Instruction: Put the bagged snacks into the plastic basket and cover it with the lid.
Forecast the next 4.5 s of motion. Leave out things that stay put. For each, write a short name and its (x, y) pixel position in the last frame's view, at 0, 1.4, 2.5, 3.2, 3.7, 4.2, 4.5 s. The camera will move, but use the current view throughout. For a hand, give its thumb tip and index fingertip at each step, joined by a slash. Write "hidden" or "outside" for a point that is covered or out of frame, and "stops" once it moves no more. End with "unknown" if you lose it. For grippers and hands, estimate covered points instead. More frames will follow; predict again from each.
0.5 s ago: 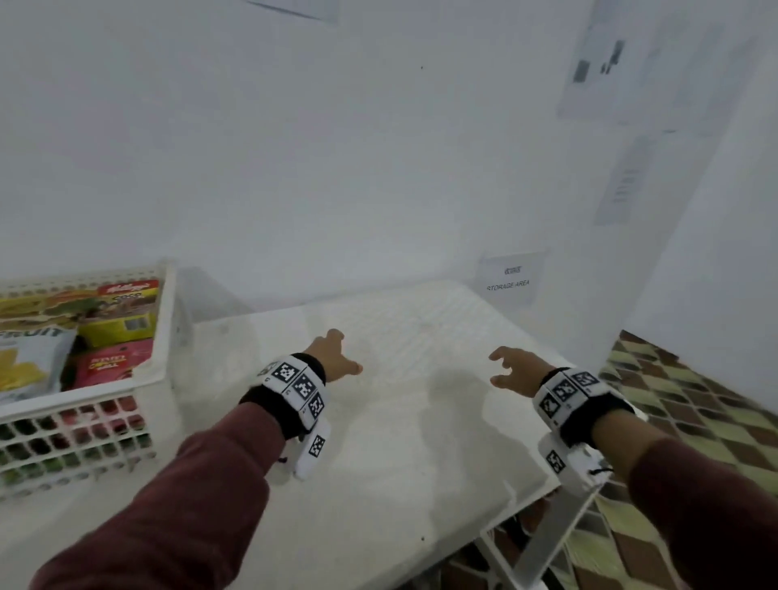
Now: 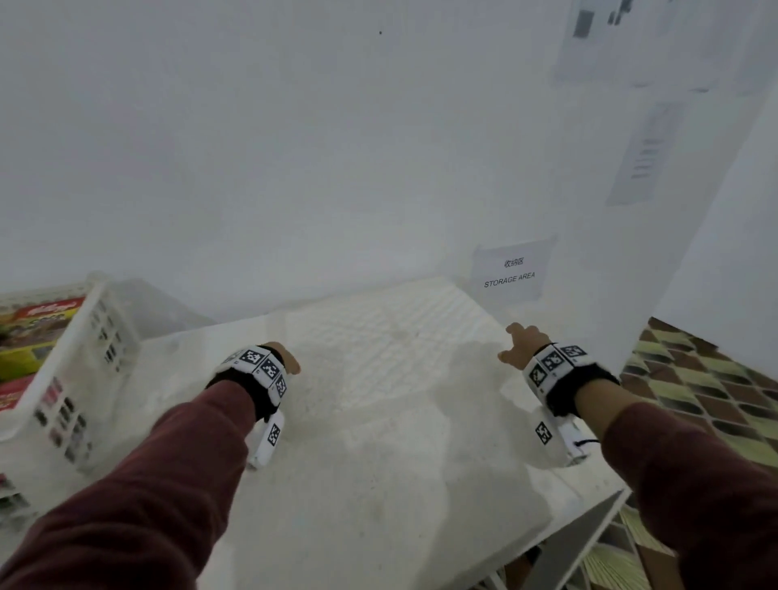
translucent lattice plastic lid: (391, 341) (285, 334) outside outside outside outside outside
white plastic basket of snacks: (55, 389) (55, 389) (55, 389) (55, 389) (55, 389) (70, 415) (78, 429)
left hand: (290, 369)/(275, 360) (26, 434)/outside outside outside outside outside outside
right hand: (501, 355)/(513, 331) (445, 336)/(446, 324) (80, 361)/(110, 364) (59, 344)/(70, 348) (30, 334)/(54, 357) (41, 349)/(49, 352) outside/(47, 375)

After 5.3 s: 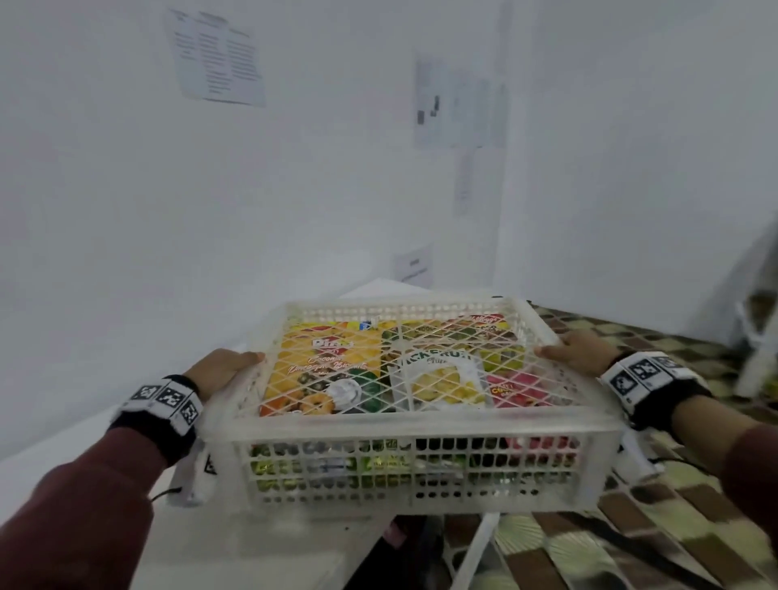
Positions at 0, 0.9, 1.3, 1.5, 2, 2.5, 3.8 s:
translucent lattice plastic lid: (404, 364) (629, 302) (623, 262) (611, 258) (559, 265) (492, 293) (455, 361)
white plastic basket of snacks: (407, 410) (627, 336) (619, 288) (610, 280) (564, 278) (496, 301) (457, 367)
left hand: (256, 361)/(248, 381) (513, 286)/(501, 303) (530, 251)/(522, 263) (530, 251)/(522, 260) (524, 260)/(502, 285) (452, 309)/(456, 310) (437, 381)/(436, 396)
right hand: (533, 351)/(565, 364) (757, 307)/outside (720, 262)/(738, 274) (691, 257)/(709, 267) (598, 254)/(610, 258) (518, 279)/(530, 277) (474, 340)/(480, 341)

